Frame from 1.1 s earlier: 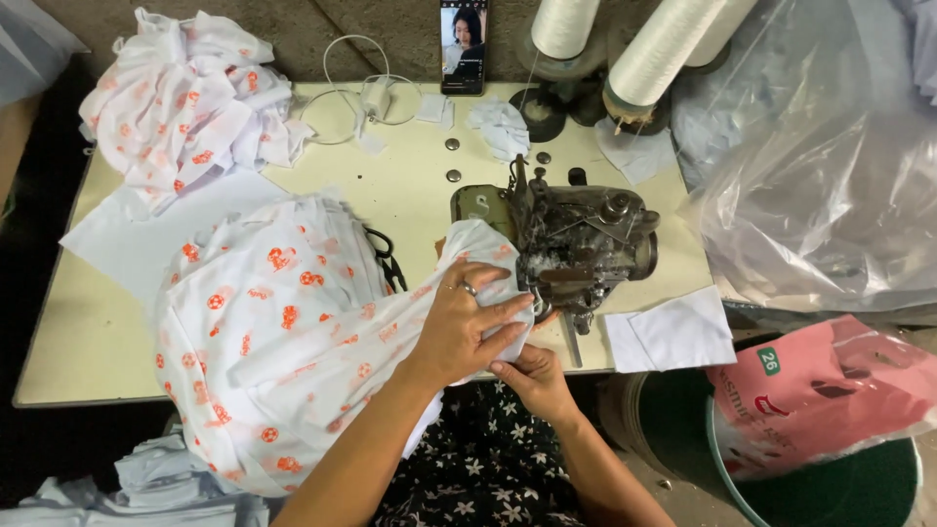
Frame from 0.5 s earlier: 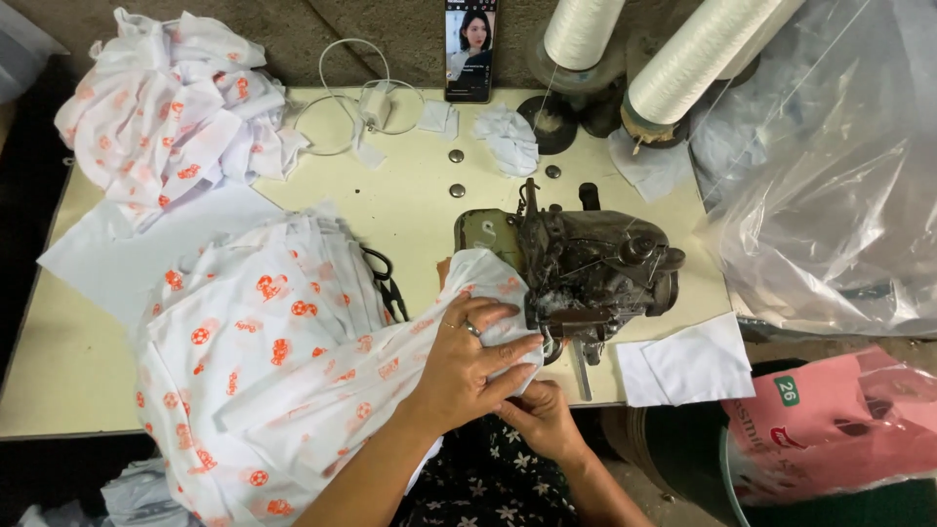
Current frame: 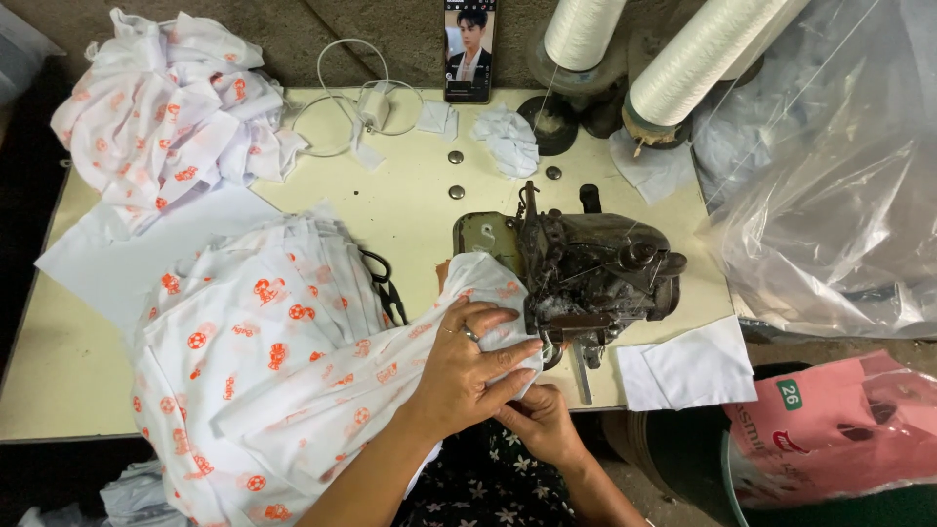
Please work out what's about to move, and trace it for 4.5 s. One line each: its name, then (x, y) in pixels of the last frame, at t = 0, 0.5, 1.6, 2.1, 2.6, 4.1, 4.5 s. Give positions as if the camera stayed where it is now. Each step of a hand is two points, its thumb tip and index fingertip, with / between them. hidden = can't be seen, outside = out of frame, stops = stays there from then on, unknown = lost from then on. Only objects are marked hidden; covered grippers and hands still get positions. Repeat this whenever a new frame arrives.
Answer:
white fabric piece with orange print: (417, 354) (471, 346) (449, 374) (456, 365) (462, 365) stops
left hand: (532, 370)/(541, 345) (475, 391)/(460, 339) (538, 386)/(547, 363) (540, 400)/(544, 375) (540, 383)/(543, 366) (536, 386)/(542, 366) (535, 390)/(545, 368)
right hand: (492, 405)/(487, 404) (499, 412)/(493, 397) (498, 456)/(495, 437) (503, 434)/(498, 419) (505, 440)/(505, 433) (508, 435)/(503, 437) (508, 442)/(506, 446)

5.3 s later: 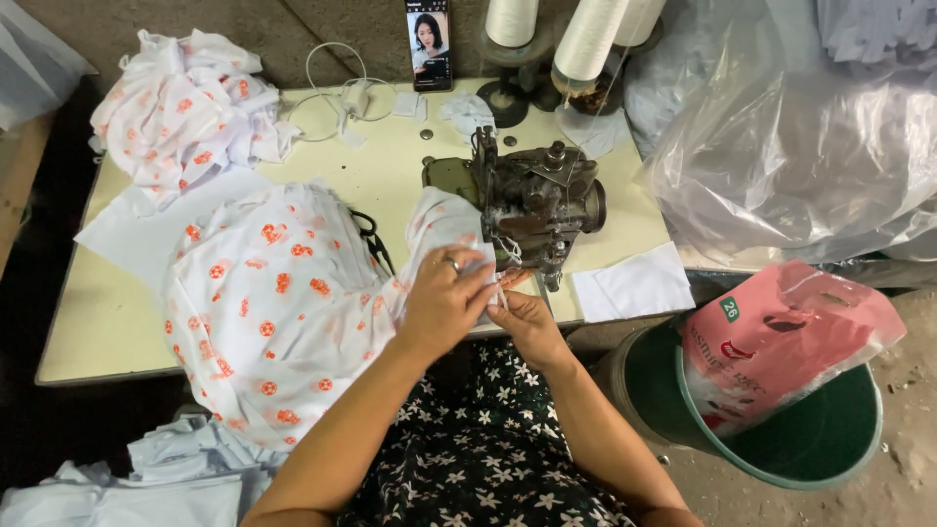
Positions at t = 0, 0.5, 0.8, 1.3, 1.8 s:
white fabric piece with orange print: (433, 258) (441, 252) (462, 250) (455, 268) (511, 276)
left hand: (497, 282)/(495, 266) (497, 267)/(500, 257) (487, 260)/(476, 233) (460, 257)/(446, 232) (515, 303)/(510, 273)
right hand: (476, 300)/(474, 306) (482, 306)/(481, 299) (479, 306)/(475, 288) (473, 291)/(465, 284) (543, 260)/(534, 273)

